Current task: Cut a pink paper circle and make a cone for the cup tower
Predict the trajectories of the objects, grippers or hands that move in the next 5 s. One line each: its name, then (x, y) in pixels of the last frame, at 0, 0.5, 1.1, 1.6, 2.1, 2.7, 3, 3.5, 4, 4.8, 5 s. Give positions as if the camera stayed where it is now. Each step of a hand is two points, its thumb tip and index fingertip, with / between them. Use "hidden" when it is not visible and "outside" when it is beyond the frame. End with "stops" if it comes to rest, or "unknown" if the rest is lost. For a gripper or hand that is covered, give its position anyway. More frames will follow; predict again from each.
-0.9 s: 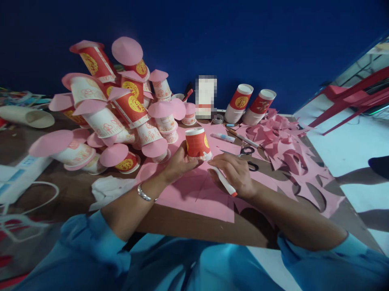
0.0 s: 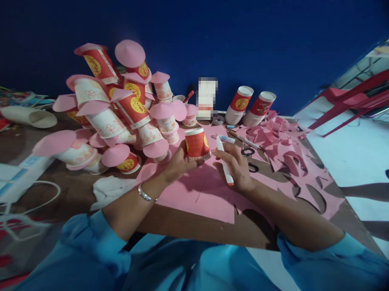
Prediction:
red paper cup with fringed rim: (197, 143) (199, 149) (198, 148) (196, 144) (197, 142) (199, 141) (198, 143) (197, 144) (196, 146) (201, 149) (206, 152)
white marker with red end: (225, 164) (225, 149) (220, 151) (220, 152) (220, 152) (220, 153) (219, 153) (220, 153) (220, 153) (225, 152) (226, 148)
left hand: (208, 159)/(198, 144) (210, 164)/(200, 146) (205, 164)/(199, 147) (207, 160)/(194, 140) (205, 159)/(194, 134) (205, 160)/(197, 134) (206, 159)/(196, 136) (206, 161)/(194, 137) (207, 163)/(192, 142) (201, 165)/(197, 137) (202, 171)/(203, 140)
right hand: (215, 162)/(211, 152) (217, 154)/(213, 143) (207, 164)/(209, 145) (211, 162)/(208, 146) (212, 156)/(211, 155) (211, 156)/(209, 157) (211, 157)/(208, 157) (211, 157)/(208, 156) (211, 156)/(208, 151) (209, 161)/(215, 138) (209, 157)/(217, 137)

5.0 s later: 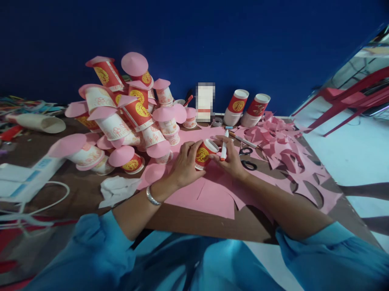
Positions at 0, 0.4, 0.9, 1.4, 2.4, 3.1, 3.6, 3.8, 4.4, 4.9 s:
red paper cup with fringed rim: (206, 153) (207, 150) (205, 151) (206, 151) (196, 155) (196, 161) stops
white marker with red end: (224, 147) (229, 145) (227, 145) (228, 145) (220, 151) (212, 149) (207, 136) (203, 135) (204, 140) (213, 135)
left hand: (202, 170)/(203, 140) (208, 165)/(200, 141) (206, 169)/(199, 145) (208, 165)/(201, 146) (203, 159)/(198, 143) (203, 159)/(201, 146) (177, 136)/(190, 142) (180, 136)/(191, 143) (191, 143)/(192, 144) (196, 145)/(194, 138)
right hand: (208, 156)/(215, 137) (215, 152)/(218, 132) (212, 153)/(216, 133) (215, 152)/(217, 131) (209, 161)/(209, 139) (205, 159)/(200, 148) (207, 147)/(198, 142) (203, 147)/(196, 144) (201, 149)/(197, 146) (199, 140)/(201, 133)

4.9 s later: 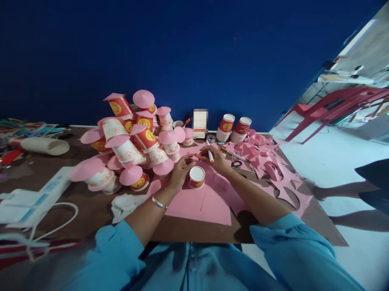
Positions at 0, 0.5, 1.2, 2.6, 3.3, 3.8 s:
white marker with red end: (210, 152) (215, 153) (215, 155) (205, 159) (204, 159) (212, 162)
red marker cap: (194, 158) (192, 160) (194, 162) (194, 163) (194, 162) (202, 158)
right hand: (199, 158)/(200, 151) (208, 150)/(203, 150) (205, 151)/(210, 159) (206, 153)/(210, 156) (205, 158)/(206, 158) (218, 159)/(217, 157)

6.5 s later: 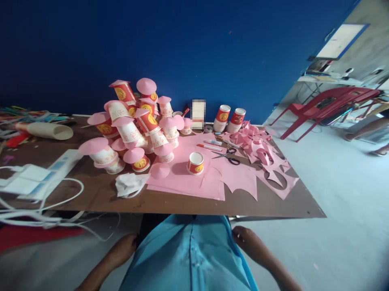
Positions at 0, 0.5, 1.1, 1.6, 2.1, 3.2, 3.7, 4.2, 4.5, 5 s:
clear glue bottle with blue label: (213, 142) (213, 142) (213, 142) (213, 142) (210, 138) (207, 133) (201, 139) (206, 136) (205, 136) (198, 140)
small clear glue cap: hidden hidden hidden hidden (205, 135) (200, 129) (195, 138) (194, 139) stops
left hand: (147, 237)/(144, 240) (185, 171)/(182, 160) (198, 174)/(196, 156) (197, 175)/(196, 154) (188, 157)/(187, 148) (190, 145)/(189, 137) (199, 139)/(198, 137) (197, 141)/(195, 144) (199, 148)/(198, 145) (196, 142)/(194, 141)
right hand: (229, 236)/(229, 239) (210, 151)/(208, 150) (208, 147)/(207, 145) (216, 143)/(213, 137) (212, 137)/(209, 137) (208, 128)/(210, 134) (205, 134)/(206, 141) (211, 129)/(211, 137) (209, 132)/(210, 134) (202, 137)/(201, 135)

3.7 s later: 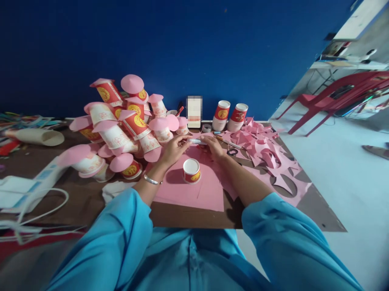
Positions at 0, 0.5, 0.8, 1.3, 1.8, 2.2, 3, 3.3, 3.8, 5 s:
left hand: (193, 141)/(193, 138) (192, 144)/(190, 146) (195, 151)/(194, 147) (191, 145)/(189, 143) (191, 144)/(189, 142) (192, 145)/(190, 143) (192, 145)/(190, 143) (192, 146)/(190, 143) (192, 145)/(190, 142) (190, 144)/(187, 141)
right hand: (200, 136)/(203, 143) (207, 130)/(208, 138) (205, 133)/(207, 135) (197, 139)/(197, 136) (200, 136)/(200, 144) (200, 136)/(203, 148) (200, 136)/(202, 146) (202, 134)/(203, 148) (201, 133)/(203, 149) (199, 138)/(196, 139)

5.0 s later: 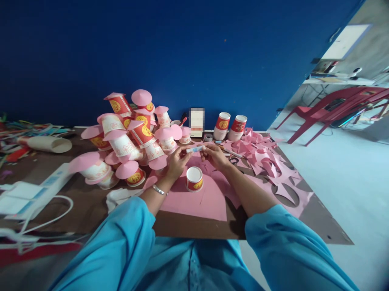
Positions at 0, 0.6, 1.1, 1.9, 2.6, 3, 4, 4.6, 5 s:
red paper cup with fringed rim: (194, 179) (194, 179) (194, 179) (193, 166) stops
clear glue bottle with blue label: (196, 150) (200, 146) (208, 144) (212, 143) (204, 146) stops
small clear glue cap: (188, 150) (192, 146) hidden hidden (179, 150) stops
left hand: (193, 152)/(190, 150) (197, 155)/(192, 146) (188, 150)/(196, 154) (203, 172)/(198, 161) (199, 173)/(192, 160) stops
right hand: (202, 147)/(198, 148) (203, 146)/(203, 145) (213, 135)/(212, 143) (211, 138)/(213, 140) (196, 147)/(202, 149) (195, 150)/(202, 151) (194, 149)/(204, 149) stops

